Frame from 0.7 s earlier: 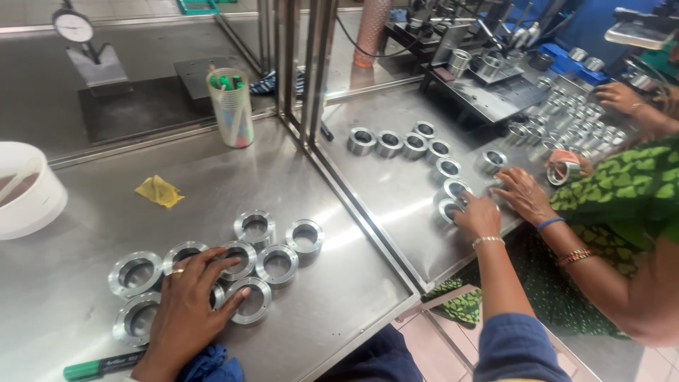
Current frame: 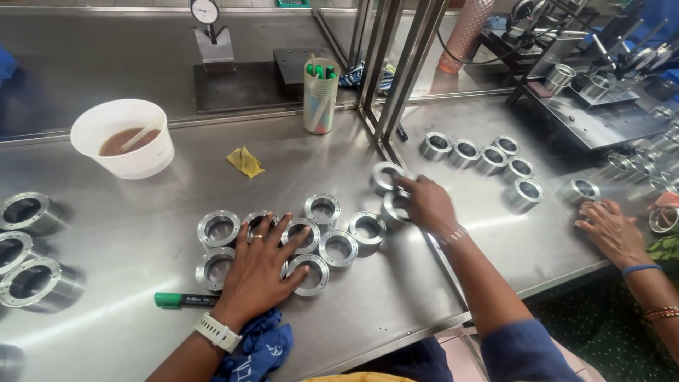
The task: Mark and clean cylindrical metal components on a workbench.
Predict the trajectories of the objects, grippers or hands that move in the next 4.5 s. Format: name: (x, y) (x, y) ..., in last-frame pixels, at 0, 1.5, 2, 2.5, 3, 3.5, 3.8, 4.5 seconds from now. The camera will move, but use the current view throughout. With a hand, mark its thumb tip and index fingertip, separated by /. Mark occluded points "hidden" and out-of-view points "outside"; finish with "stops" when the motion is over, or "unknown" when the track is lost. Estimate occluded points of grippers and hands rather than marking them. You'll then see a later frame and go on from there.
pair of steel rings: (393, 191) (309, 175) stops
bunch of steel rings: (515, 175) (509, 177) (499, 208) (472, 210) (396, 203) (360, 213) (362, 224) (362, 224)
left hand: (306, 269)/(305, 226) (317, 270)/(308, 214) (318, 269)/(303, 215) (319, 270)/(304, 218) (314, 270)/(297, 217) (315, 270)/(295, 211) stops
right hand: (395, 202)/(396, 184) (639, 196)/(583, 194) (497, 216)/(507, 202) (475, 215)/(478, 198) (393, 210)/(383, 204) (365, 219)/(359, 207) (467, 133)/(482, 123) (444, 159)/(450, 147)

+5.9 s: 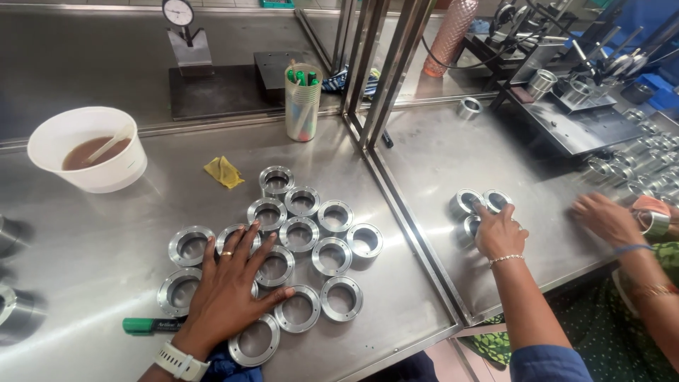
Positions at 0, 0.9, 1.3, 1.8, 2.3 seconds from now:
bunch of steel rings: (480, 210) (446, 212) (371, 186) (349, 204) (345, 226)
left hand: (293, 294)/(272, 232) (293, 292)/(270, 233) (292, 294)/(267, 235) (289, 299)/(260, 231) (246, 303)/(224, 249)
right hand: (485, 228)/(477, 206) (458, 223)/(445, 204) (368, 202)/(358, 184) (349, 218)/(336, 206) (356, 238)/(344, 219)

